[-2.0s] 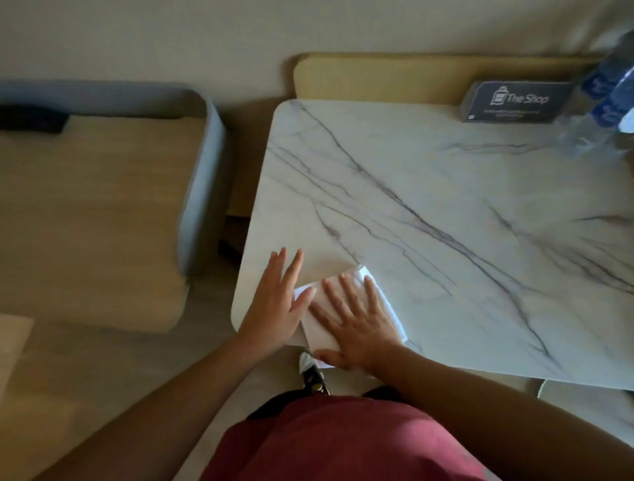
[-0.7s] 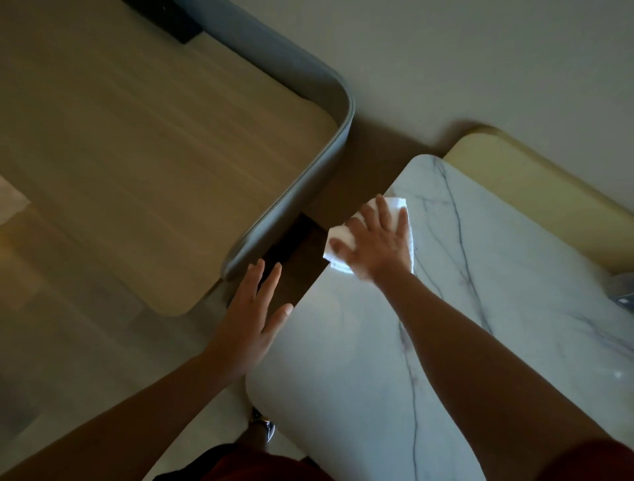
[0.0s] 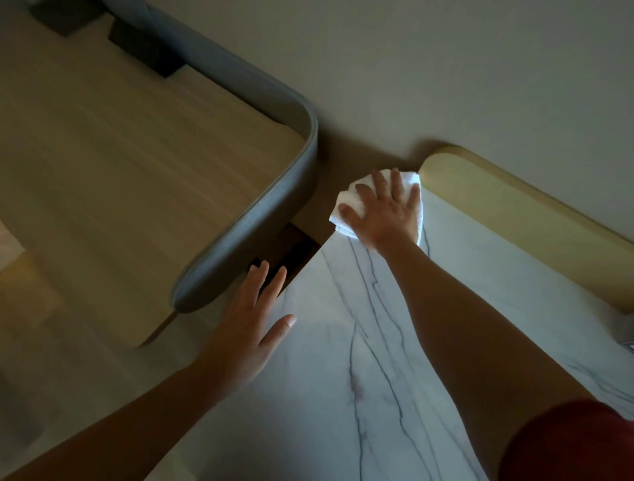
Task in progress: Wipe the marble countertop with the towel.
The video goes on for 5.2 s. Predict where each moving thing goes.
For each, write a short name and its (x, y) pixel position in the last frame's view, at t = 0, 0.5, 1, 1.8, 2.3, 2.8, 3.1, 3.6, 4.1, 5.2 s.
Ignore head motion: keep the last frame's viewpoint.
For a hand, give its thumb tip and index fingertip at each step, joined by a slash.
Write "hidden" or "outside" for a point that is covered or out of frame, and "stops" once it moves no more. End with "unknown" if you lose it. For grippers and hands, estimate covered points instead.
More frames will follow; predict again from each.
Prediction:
white towel: (379, 206) (474, 273) (524, 437) outside outside (452, 344) (333, 337) (295, 353) (410, 250) outside
left hand: (293, 317)/(282, 264) (354, 379)/(353, 314) outside/(533, 440) outside outside (490, 384)/(497, 328) (366, 375)/(378, 316) (326, 399)/(346, 340) (443, 288)/(451, 245) outside
right hand: (344, 206)/(359, 183) (438, 274)/(454, 235) (479, 438)/(506, 385) outside outside outside/(581, 473) (413, 392)/(444, 350) (345, 366)/(381, 329) (407, 426)/(464, 403) outside

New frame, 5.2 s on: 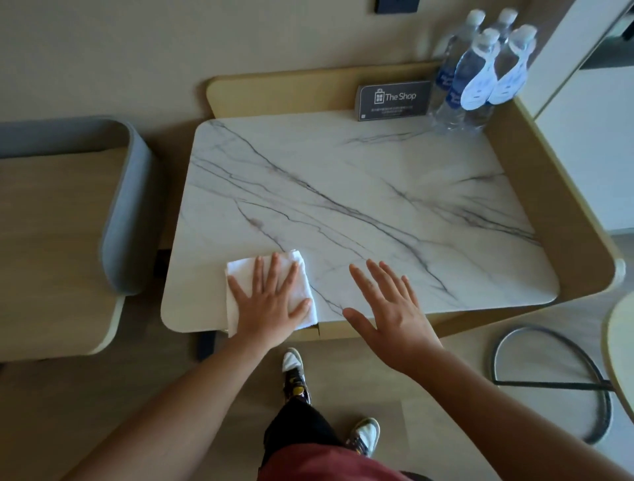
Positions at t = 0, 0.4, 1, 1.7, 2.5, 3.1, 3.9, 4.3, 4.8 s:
white towel: (269, 293) (284, 254) (288, 142) (321, 195) (374, 273) (369, 165) (427, 208) (459, 283) (427, 304)
left hand: (306, 297)/(292, 260) (318, 261)/(307, 226) (317, 146)/(310, 125) (354, 204)/(346, 175) (409, 276)/(398, 242) (396, 166)/(390, 145) (462, 213)/(451, 188) (496, 288)/(477, 253) (428, 311)/(413, 279)
right hand: (348, 307)/(355, 262) (347, 274)/(355, 237) (350, 199)/(362, 169) (379, 229)/(389, 197) (475, 282)/(464, 245) (441, 191)/(441, 174) (479, 207)/(476, 193) (501, 269)/(488, 247) (445, 282)/(441, 276)

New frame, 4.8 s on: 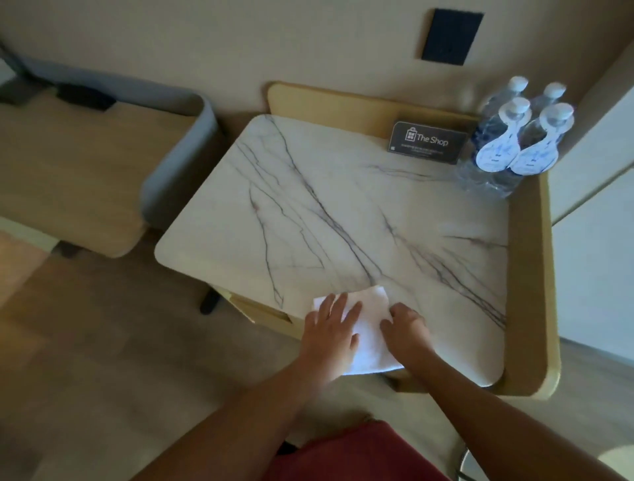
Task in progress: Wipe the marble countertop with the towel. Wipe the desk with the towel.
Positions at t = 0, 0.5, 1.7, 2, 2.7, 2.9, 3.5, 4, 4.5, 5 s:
white towel: (360, 332) (217, 294) (52, 205) (48, 193) (2, 197) (22, 191) (62, 160) (63, 162) (54, 173) (75, 198)
left hand: (355, 337)/(357, 304) (202, 278)/(204, 261) (17, 204)/(18, 203) (31, 199)/(33, 202) (6, 185)/(15, 175) outside (26, 154)/(29, 152) (35, 149)/(31, 146) (43, 143)/(39, 144) (53, 177)/(67, 171)
right hand: (385, 320)/(388, 314) (221, 273)/(218, 269) (75, 175)/(80, 175) (54, 161)/(51, 157) outside (20, 172)/(22, 162) (103, 156)/(103, 153) (105, 165)/(103, 158) (86, 163)/(88, 169) (108, 190)/(119, 187)

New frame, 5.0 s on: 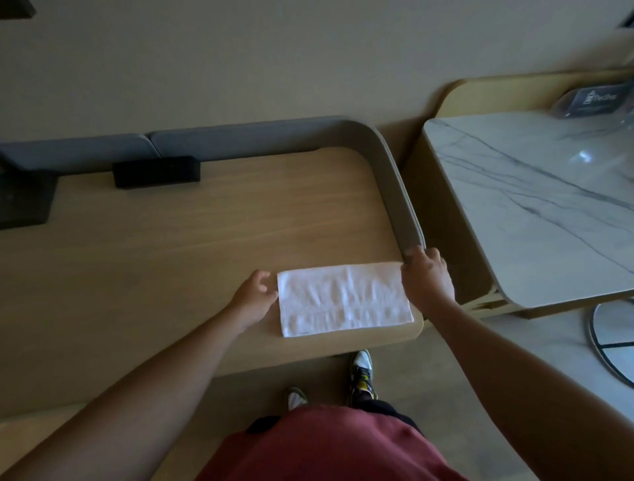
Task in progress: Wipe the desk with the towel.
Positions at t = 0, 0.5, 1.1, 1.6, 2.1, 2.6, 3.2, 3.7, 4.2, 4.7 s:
white towel: (345, 299) (345, 296) (353, 321) (350, 318) (338, 289) (333, 242) (326, 192) (321, 169) stops
left hand: (275, 291)/(270, 276) (327, 295)/(322, 269) (350, 334)/(331, 304) (346, 330)/(330, 299) (333, 302)/(319, 272) (328, 253)/(315, 227) (321, 199)/(310, 180) (316, 173)/(305, 154) (311, 161)/(298, 150) (311, 157)/(303, 158)
right hand: (407, 267)/(407, 257) (347, 293)/(353, 264) (353, 330)/(357, 296) (348, 327)/(354, 293) (336, 298)/(343, 266) (332, 247)/(338, 221) (325, 193)/(330, 172) (319, 168)/(327, 153) (319, 163)/(326, 152) (323, 156)/(334, 157)

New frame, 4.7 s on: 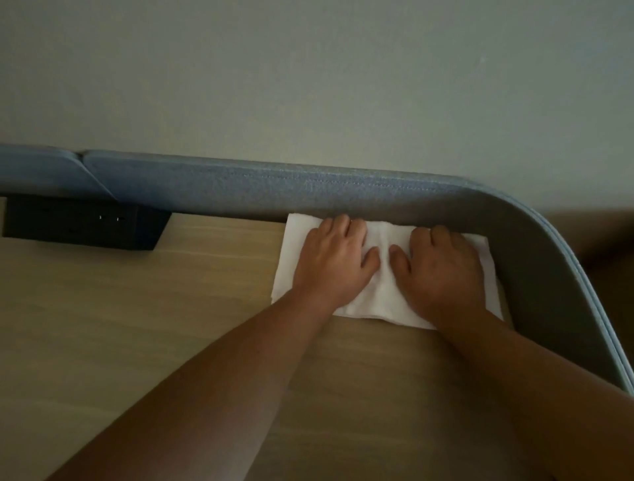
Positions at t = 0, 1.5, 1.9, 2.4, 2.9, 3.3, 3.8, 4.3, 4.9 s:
white towel: (384, 271) (262, 273) (255, 313) (239, 412) outside outside outside outside (66, 475)
left hand: (372, 246)/(355, 243) (252, 259)/(236, 243) (246, 299)/(228, 276) (226, 400)/(205, 368) outside outside outside outside outside/(61, 383)
right hand: (397, 248)/(418, 250) (262, 270)/(283, 233) (252, 314)/(276, 264) (242, 418)/(268, 354) outside outside outside outside outside/(102, 405)

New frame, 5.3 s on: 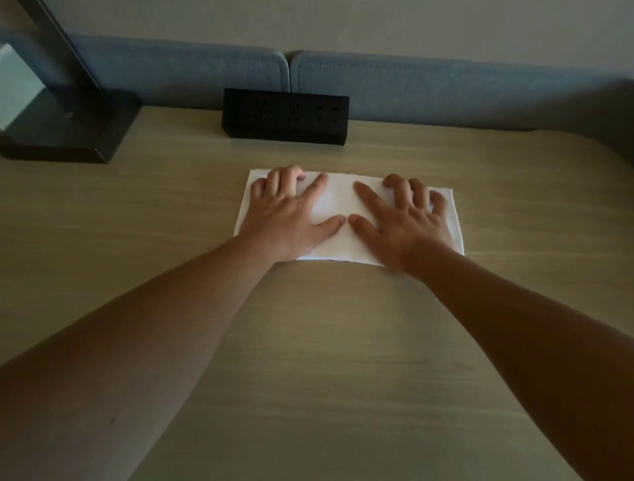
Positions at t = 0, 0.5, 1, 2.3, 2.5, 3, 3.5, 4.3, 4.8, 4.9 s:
white towel: (349, 218) (335, 181) (314, 181) (277, 357) (271, 418) outside (166, 472) (173, 384) (200, 304) (207, 286)
left hand: (342, 215)/(323, 169) (328, 178)/(315, 142) (307, 178)/(293, 141) (262, 370)/(248, 285) (256, 430)/(241, 332) outside/(196, 394) outside/(139, 375) (153, 389)/(156, 307) (183, 304)/(179, 251) (190, 285)/(187, 235)
right hand: (353, 215)/(362, 179) (338, 175)/(347, 144) (315, 179)/(326, 148) (273, 371)/(304, 293) (270, 441)/(292, 349) outside/(248, 409) outside/(183, 388) (163, 394)/(204, 321) (193, 306)/(226, 259) (201, 287)/(232, 244)

